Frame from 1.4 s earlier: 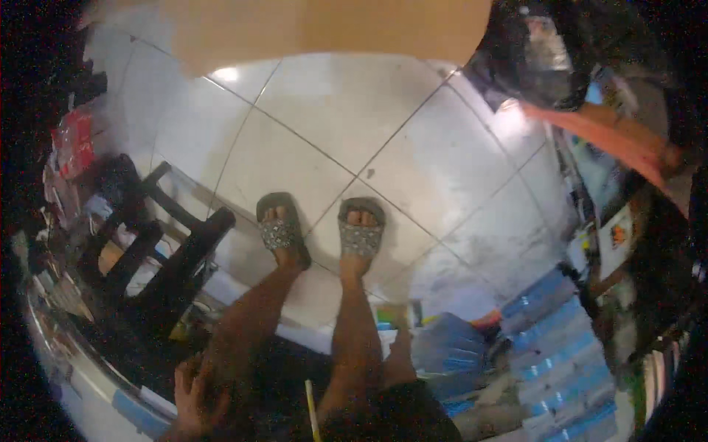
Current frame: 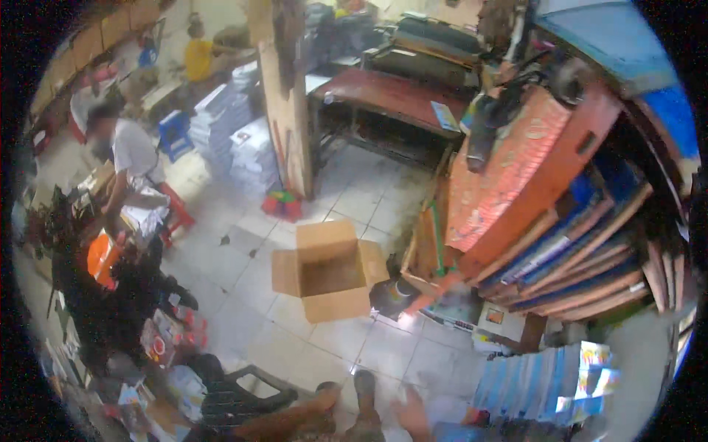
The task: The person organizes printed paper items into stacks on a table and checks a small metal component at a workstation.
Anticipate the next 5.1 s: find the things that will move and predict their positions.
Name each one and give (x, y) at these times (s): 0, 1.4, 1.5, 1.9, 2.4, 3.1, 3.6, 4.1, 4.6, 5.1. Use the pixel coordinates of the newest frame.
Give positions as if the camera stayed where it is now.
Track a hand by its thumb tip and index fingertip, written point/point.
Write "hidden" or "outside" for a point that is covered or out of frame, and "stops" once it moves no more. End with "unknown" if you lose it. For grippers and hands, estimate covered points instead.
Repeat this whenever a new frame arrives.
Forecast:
left hand: (342, 383)/(351, 386) (570, 441)/(572, 432) outside/(571, 435) outside/(573, 435) outside/(576, 439) outside outside outside outside outside

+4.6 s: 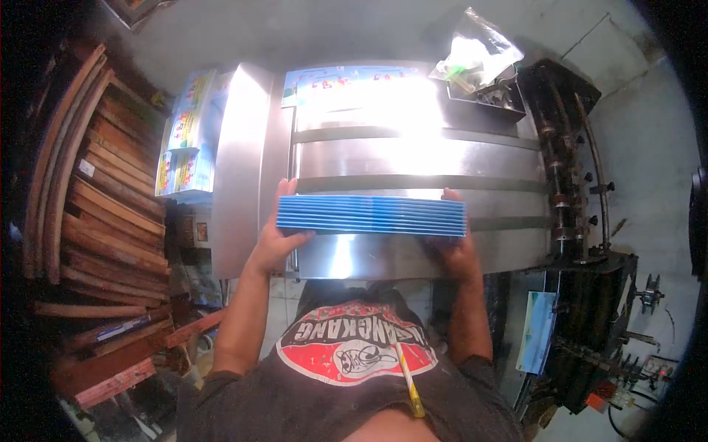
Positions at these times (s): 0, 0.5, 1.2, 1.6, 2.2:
stack of blue printed booklets: (371, 215) (375, 211) (377, 223) (384, 287) (348, 364)
left hand: (312, 236)/(284, 181) (316, 225)/(303, 209) (304, 217)/(309, 195) (327, 285)/(336, 274) (339, 357)/(344, 346)
right hand: (428, 236)/(452, 195) (435, 240)/(457, 182) (405, 241)/(411, 225) (404, 307)/(407, 299) (355, 379)/(362, 371)

